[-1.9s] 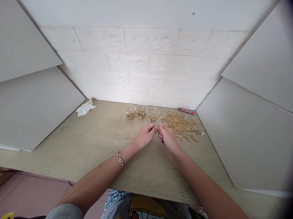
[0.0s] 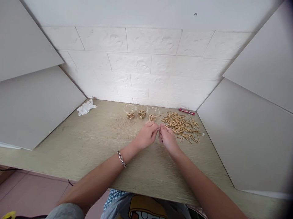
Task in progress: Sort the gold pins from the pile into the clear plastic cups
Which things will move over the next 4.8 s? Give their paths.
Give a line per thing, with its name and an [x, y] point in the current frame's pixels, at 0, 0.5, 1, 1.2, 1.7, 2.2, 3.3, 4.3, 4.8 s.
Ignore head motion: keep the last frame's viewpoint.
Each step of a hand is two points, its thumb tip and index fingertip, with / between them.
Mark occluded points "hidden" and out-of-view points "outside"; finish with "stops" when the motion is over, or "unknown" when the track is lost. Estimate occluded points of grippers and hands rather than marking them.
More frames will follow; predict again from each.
small bunch of gold pins: [160, 128] [159, 127] [158, 129] [158, 129] [157, 129] hidden [152, 127] [154, 131] [154, 129]
gold pin: hidden hidden [155, 123] [155, 124] [153, 126] [149, 122] [154, 127] hidden hidden
left hand: [159, 129]/[158, 133] [159, 127]/[159, 133] [154, 122]/[156, 127] [155, 123]/[156, 127] [153, 121]/[157, 128] [147, 117]/[151, 125] [155, 130]/[156, 126] [157, 133]/[158, 133] [158, 132]/[158, 132]
right hand: [160, 124]/[162, 133] [162, 123]/[161, 133] [161, 125]/[159, 130] [156, 129]/[153, 125] [159, 126]/[158, 127] [152, 132]/[152, 135] [155, 128]/[152, 128] [152, 118]/[150, 113] [152, 110]/[153, 112]

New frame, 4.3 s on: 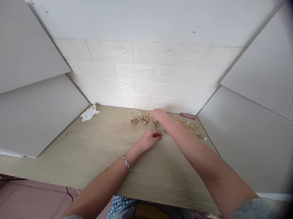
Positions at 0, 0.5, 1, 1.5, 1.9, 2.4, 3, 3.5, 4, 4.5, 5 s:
left hand: [162, 138]/[163, 138] [162, 137]/[163, 137] [162, 131]/[163, 133] [161, 131]/[161, 133] [160, 130]/[160, 132] [161, 130]/[162, 130] [162, 132]/[162, 127] [162, 132]/[162, 135] [162, 132]/[161, 132] [159, 128]/[157, 128] [159, 131]/[159, 129]
right hand: [156, 122]/[153, 118] [155, 115]/[156, 117] [163, 127]/[162, 129] [162, 130]/[160, 131] [160, 131]/[159, 130] [162, 130]/[160, 130] [161, 131]/[158, 133] [161, 131]/[160, 133] [165, 128]/[168, 133] [163, 129]/[163, 133] [163, 129]/[162, 129]

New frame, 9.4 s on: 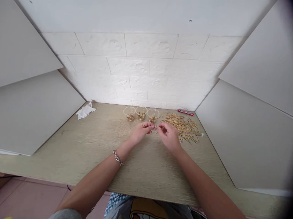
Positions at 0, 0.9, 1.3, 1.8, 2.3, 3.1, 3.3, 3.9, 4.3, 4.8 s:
left hand: [156, 127]/[155, 128] [156, 128]/[155, 131] [157, 128]/[155, 130] [157, 129]/[155, 131] [157, 128]/[155, 131] [154, 125]/[154, 125] [153, 127]/[154, 125] [154, 134]/[158, 127] [152, 134]/[157, 126] [153, 136]/[157, 127]
right hand: [159, 128]/[157, 129] [158, 129]/[157, 130] [158, 129]/[157, 131] [158, 129]/[157, 132] [157, 130]/[157, 133] [156, 130]/[153, 129] [158, 127]/[156, 128] [155, 131]/[154, 133] stops

